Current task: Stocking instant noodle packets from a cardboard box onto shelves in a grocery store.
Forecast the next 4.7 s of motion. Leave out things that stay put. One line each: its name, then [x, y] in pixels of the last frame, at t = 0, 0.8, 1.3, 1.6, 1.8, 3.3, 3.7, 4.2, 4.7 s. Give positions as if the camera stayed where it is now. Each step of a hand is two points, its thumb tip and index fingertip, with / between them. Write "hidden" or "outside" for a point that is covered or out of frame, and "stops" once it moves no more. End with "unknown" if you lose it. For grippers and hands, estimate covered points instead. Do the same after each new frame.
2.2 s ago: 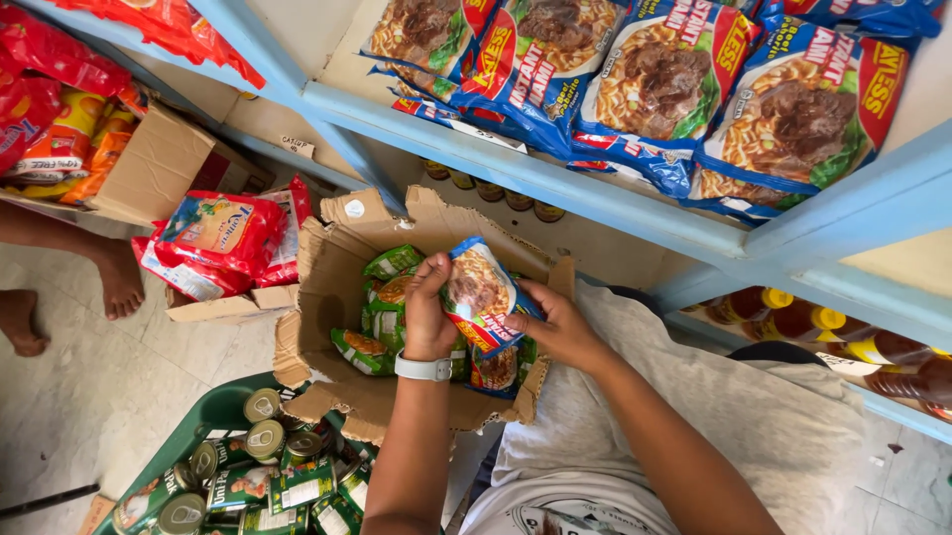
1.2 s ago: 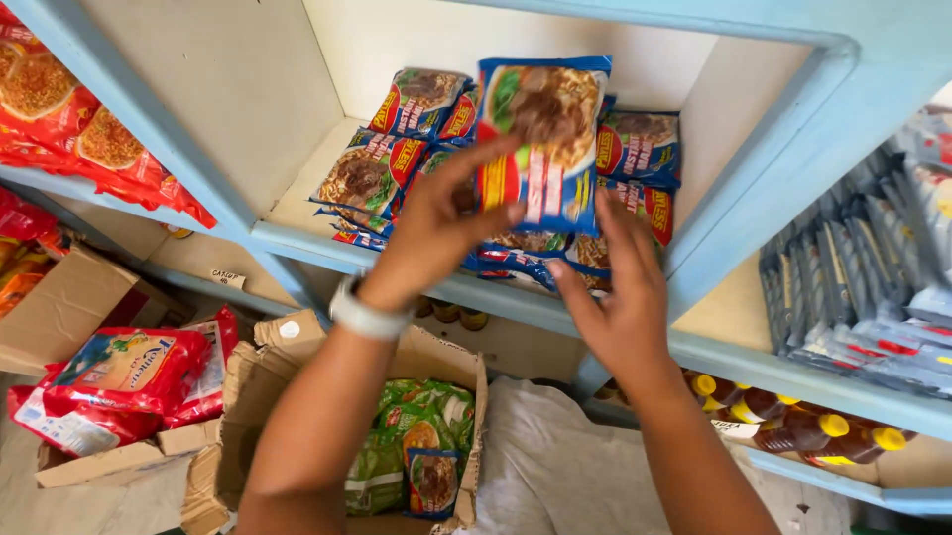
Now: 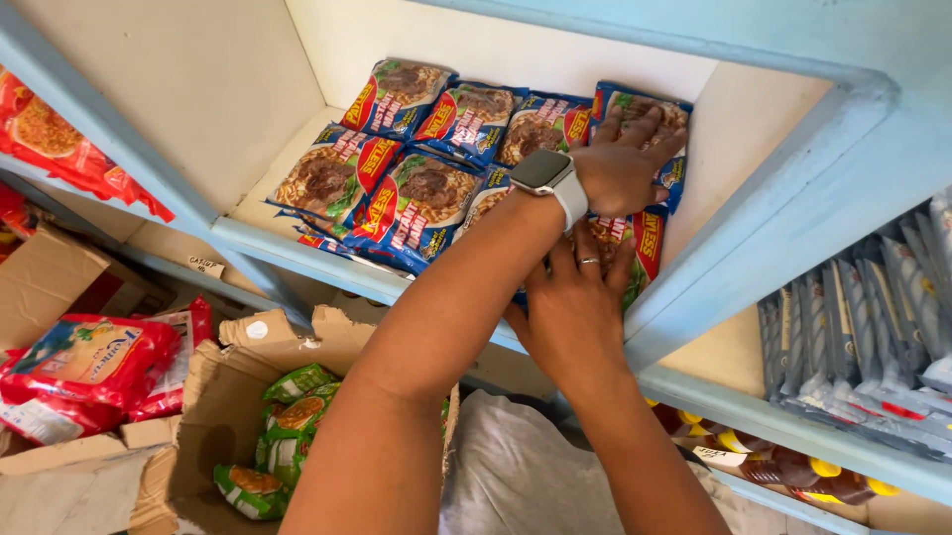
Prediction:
blue instant mami noodle packet: [387, 516] [396, 514] [366, 491] [360, 486] [368, 487] [396, 457] [401, 471] [421, 412] [423, 315]
left hand: [665, 198]/[684, 132] [404, 471]/[407, 439] [396, 523]/[399, 514] [392, 517]/[398, 505] [414, 506]/[422, 499] [399, 463]/[390, 455] [400, 448]/[395, 442] [417, 450]/[405, 403] [408, 383]/[370, 282]
right hand: [502, 300]/[530, 237] [394, 398]/[390, 340] [378, 485]/[377, 448] [380, 482]/[379, 446] [382, 479]/[380, 445] [395, 489]/[386, 421] [399, 477]/[414, 443] [440, 432]/[440, 411] [492, 412]/[521, 344]

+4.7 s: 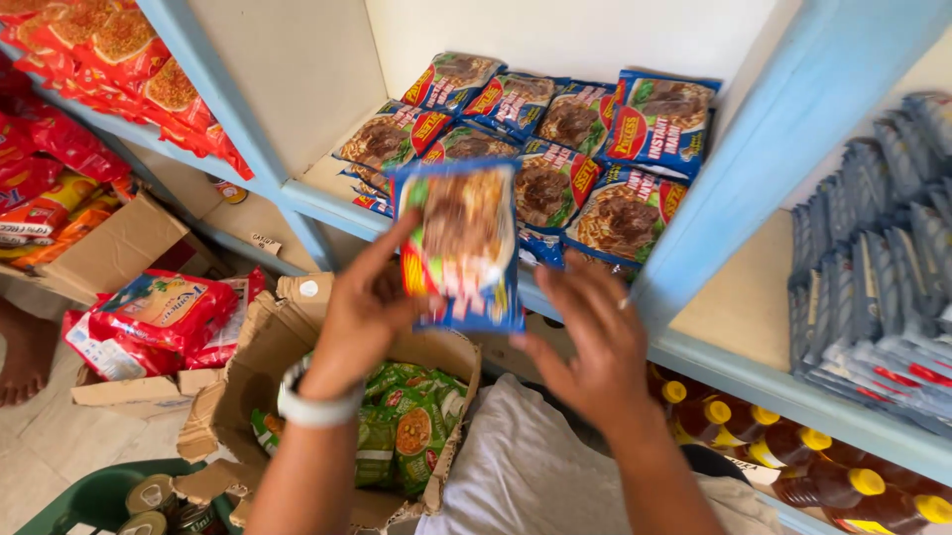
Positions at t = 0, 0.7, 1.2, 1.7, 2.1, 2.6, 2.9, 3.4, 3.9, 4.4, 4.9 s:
blue instant mami noodle packet: [460, 245] [578, 117] [596, 107] [578, 141] stops
green pancit canton noodle packet: hidden hidden hidden hidden [405, 437] [405, 437] [405, 437] [405, 437] [405, 437] [382, 421] [393, 441]
light gray cloth: [543, 476] [543, 476] [543, 476] [543, 476] outside [595, 530] [596, 516] [586, 513] [577, 479] stops
left hand: [441, 305]/[418, 214] [588, 108]/[603, 96] [663, 130]/[641, 90] [615, 183]/[620, 139] [540, 443]/[548, 410] [524, 400]/[527, 385] outside outside [408, 387]/[410, 383] [415, 440]/[402, 405] [410, 461]/[402, 414]
right hand: [512, 335]/[542, 270] [520, 271]/[526, 197] [523, 282]/[536, 209] unknown

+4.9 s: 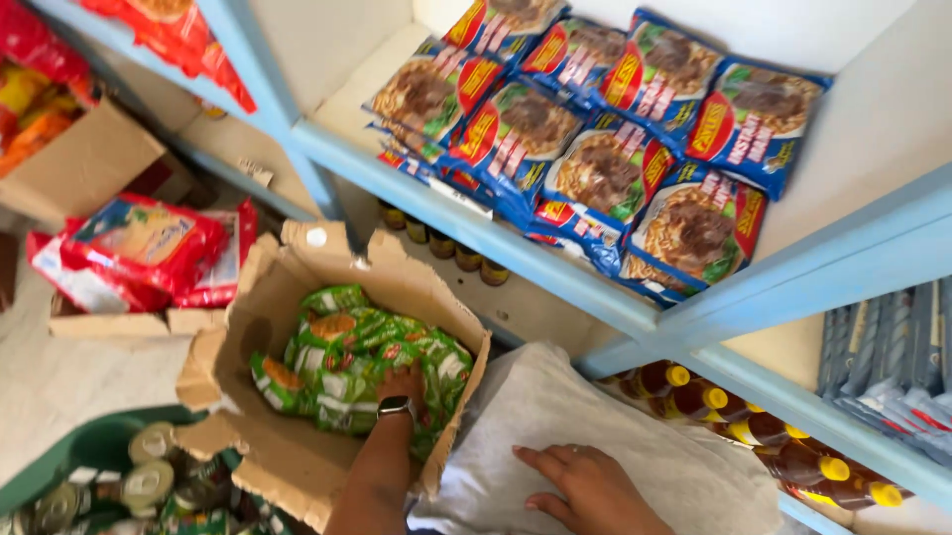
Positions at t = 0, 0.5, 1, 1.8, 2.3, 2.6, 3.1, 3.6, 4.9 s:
green pancit canton noodle packet: [405, 389] [449, 388] [537, 321] [641, 48] [663, 67] [669, 43] [677, 44] hidden hidden
left hand: [422, 409]/[414, 362] [457, 415]/[431, 361] [502, 387]/[495, 330] [590, 56]/[607, 9] [636, 32]/[640, 10] [681, 69]/[674, 26] [685, 71]/[678, 21] [480, 342]/[493, 339] [393, 334]/[397, 317]
right hand: [531, 506]/[519, 450] [483, 446]/[482, 373] [518, 377]/[518, 340] [580, 236]/[623, 162] [581, 236]/[625, 163] [581, 234]/[627, 160] [581, 227]/[629, 155] [569, 234]/[611, 168] [444, 391]/[445, 343]

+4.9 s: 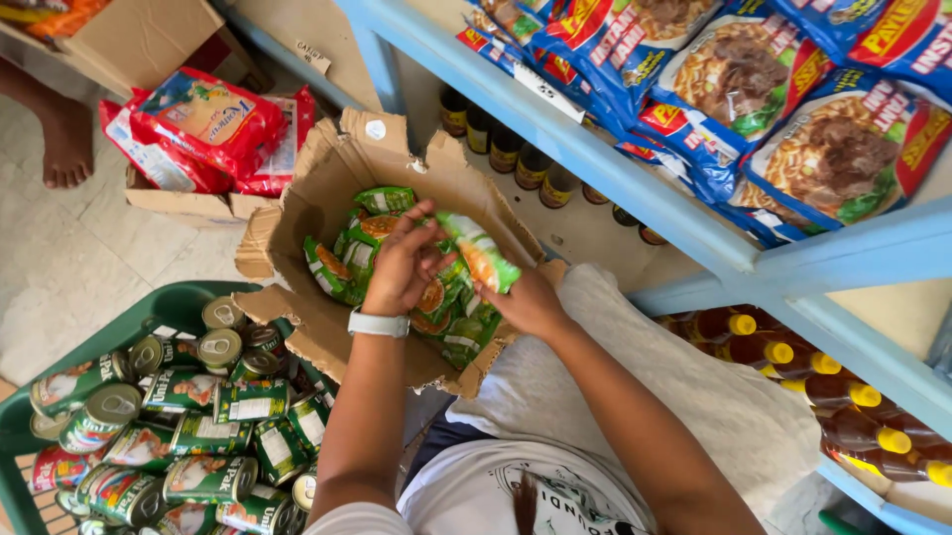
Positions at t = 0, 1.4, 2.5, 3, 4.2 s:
green pancit canton noodle packet: [478, 251] outside outside outside outside
left hand: [436, 228]/[441, 212] outside outside outside [471, 339]/[470, 328]
right hand: [484, 293]/[488, 245] outside outside outside [505, 386]/[496, 344]

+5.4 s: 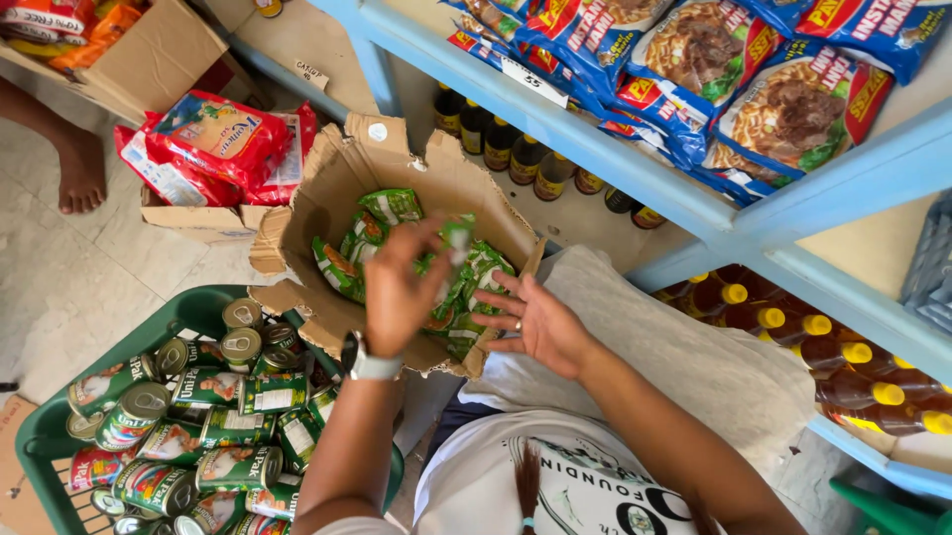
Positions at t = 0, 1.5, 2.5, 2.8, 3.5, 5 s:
green pancit canton noodle packet: [449, 256] [622, 12] outside [589, 8] outside outside
left hand: [450, 258]/[446, 227] [578, 72]/[541, 9] [561, 50]/[555, 4] [563, 74]/[555, 20] [581, 90]/[561, 16] [408, 287]/[396, 266]
right hand: [529, 276]/[493, 275] [626, 120]/[662, 30] outside outside [643, 134]/[673, 44] [466, 315]/[476, 314]

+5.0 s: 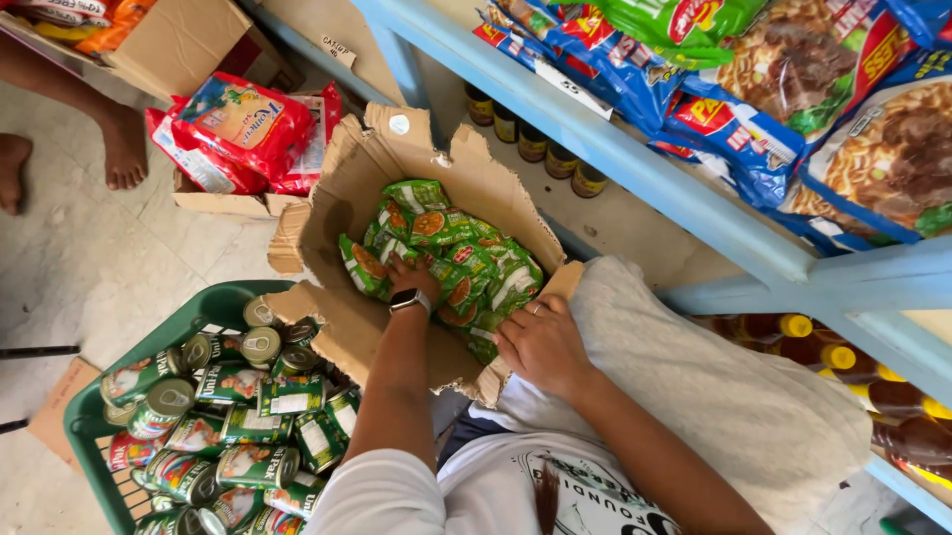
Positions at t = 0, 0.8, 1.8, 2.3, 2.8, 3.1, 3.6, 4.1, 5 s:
green pancit canton noodle packet: hidden [506, 258] [567, 262] [558, 259] [502, 92] outside outside outside outside
light gray cloth: [692, 394] [692, 394] [692, 394] [692, 394] [692, 394] [692, 394] [692, 394] [692, 394] [761, 408]
left hand: [435, 282]/[423, 259] [459, 253]/[456, 240] [541, 302]/[486, 213] [543, 301]/[495, 188] [501, 146]/[356, 69] outside outside outside [630, 304]/[631, 286]
right hand: [495, 340]/[506, 337] [511, 326]/[558, 247] [584, 276]/[612, 228] [563, 277]/[591, 208] [559, 200]/[629, 35] [599, 79]/outside [643, 68]/outside [536, 220]/[546, 141] [537, 395]/[532, 356]

